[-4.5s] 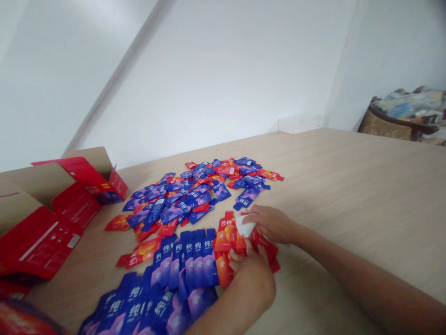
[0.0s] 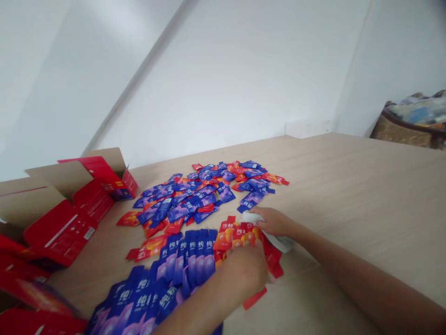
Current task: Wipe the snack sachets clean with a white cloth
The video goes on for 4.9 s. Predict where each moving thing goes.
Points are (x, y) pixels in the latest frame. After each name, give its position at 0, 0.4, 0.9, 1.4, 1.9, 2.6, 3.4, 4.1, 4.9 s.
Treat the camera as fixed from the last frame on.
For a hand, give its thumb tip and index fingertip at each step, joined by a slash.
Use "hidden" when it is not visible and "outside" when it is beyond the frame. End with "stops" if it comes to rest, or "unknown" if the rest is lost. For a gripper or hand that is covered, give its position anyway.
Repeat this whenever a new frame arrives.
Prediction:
white cloth: (263, 228) (264, 228) (249, 224) (250, 227) (247, 230) (249, 224) (246, 226) (245, 235) (255, 219)
left hand: (269, 282)/(257, 247) (278, 303)/(260, 241) (254, 268)/(262, 248) (253, 266)/(261, 248) (254, 268)/(262, 248) (253, 266)/(258, 247) (250, 265)/(255, 246) stops
right hand: (260, 222)/(249, 212) (259, 223)/(248, 217) (259, 225)/(248, 222) (260, 227)/(249, 225) (259, 231)/(246, 228) (259, 226)/(247, 221) (258, 228)/(246, 224) (258, 233)/(244, 231) (263, 219)/(252, 214)

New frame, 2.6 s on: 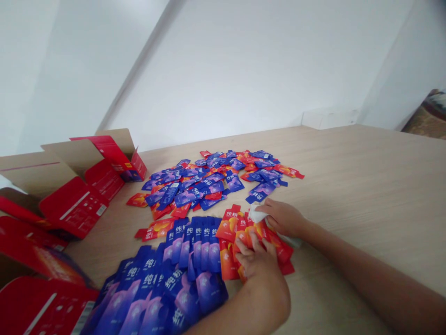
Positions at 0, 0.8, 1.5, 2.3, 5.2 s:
white cloth: (259, 216) (257, 218) (255, 227) (265, 211) (246, 239)
right hand: (270, 219)/(257, 213) (268, 220)/(255, 215) (268, 226)/(254, 222) (274, 213)/(262, 206) (259, 224)/(246, 218)

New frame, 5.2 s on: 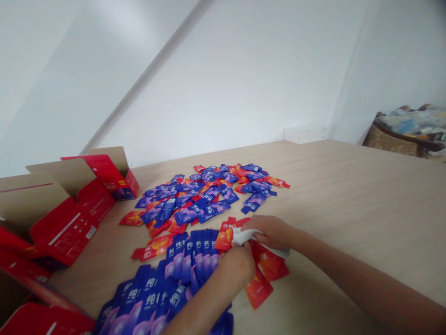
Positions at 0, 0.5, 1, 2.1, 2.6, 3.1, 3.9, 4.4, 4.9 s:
white cloth: (249, 237) (240, 236) (243, 231) (276, 219) (276, 219) (276, 219) (261, 219) (242, 238) (241, 230)
red and orange snack sachet: (277, 182) (277, 182) (277, 182) (273, 181) (271, 180) (243, 241) (240, 246) stops
right hand: (256, 232)/(244, 227) (253, 234)/(244, 232) (257, 229)/(248, 228) (274, 184)/(279, 183) (277, 185)/(272, 183) (254, 229)/(243, 226) (263, 220)/(258, 208) (245, 238)/(238, 231) (245, 231)/(241, 227)

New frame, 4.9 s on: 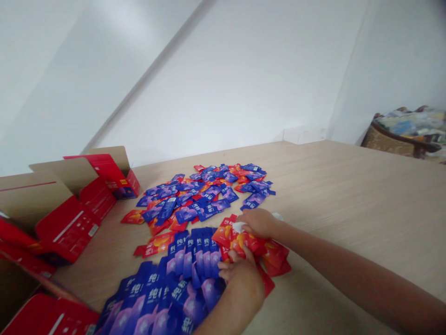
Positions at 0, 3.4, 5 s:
white cloth: (241, 227) (277, 219) hidden
left hand: (245, 271)/(245, 249) (238, 279)/(241, 263) (246, 273)/(249, 250)
right hand: (245, 229)/(241, 225) (267, 217)/(260, 204) unknown

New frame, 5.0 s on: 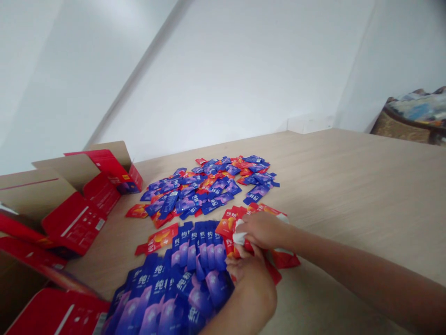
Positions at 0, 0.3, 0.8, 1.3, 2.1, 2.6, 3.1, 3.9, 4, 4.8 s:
white cloth: hidden (239, 229) (236, 233) (240, 233) (298, 209) (298, 209) (298, 209) (298, 209) (298, 209) (248, 226)
red and orange snack sachet: (160, 240) (160, 240) (160, 240) (160, 240) (160, 240) (160, 240) (150, 232) (254, 231) (242, 232) (242, 232)
left hand: (249, 264)/(252, 242) (252, 267)/(252, 243) (253, 266)/(252, 244) (252, 266)/(252, 244) (263, 280)/(261, 264) unknown

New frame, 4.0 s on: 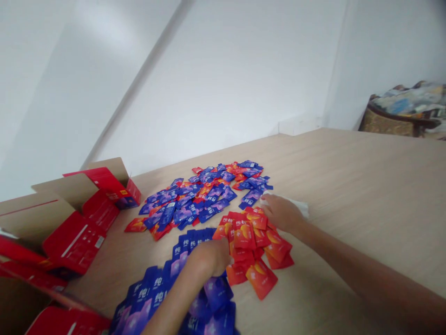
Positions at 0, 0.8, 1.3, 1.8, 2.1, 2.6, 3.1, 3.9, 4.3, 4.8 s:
white cloth: (296, 207) (242, 231) (243, 234) (240, 233) (244, 217) (237, 221) (237, 226) (234, 222) (234, 224) (236, 219)
left hand: (228, 266)/(226, 256) (251, 263)/(250, 247) (249, 268)/(250, 245) (251, 272)/(251, 246) (250, 270)/(252, 246) (245, 269)/(247, 245) (242, 265)/(245, 243) (238, 265)/(239, 242) stops
right hand: (264, 207)/(262, 201) (252, 229)/(241, 227) (254, 228)/(245, 230) (251, 225)/(243, 227) (254, 215)/(245, 214) (251, 222)/(240, 220) (250, 225)/(238, 223) (247, 226)/(236, 221) (248, 227)/(240, 226) (247, 223)/(240, 221)

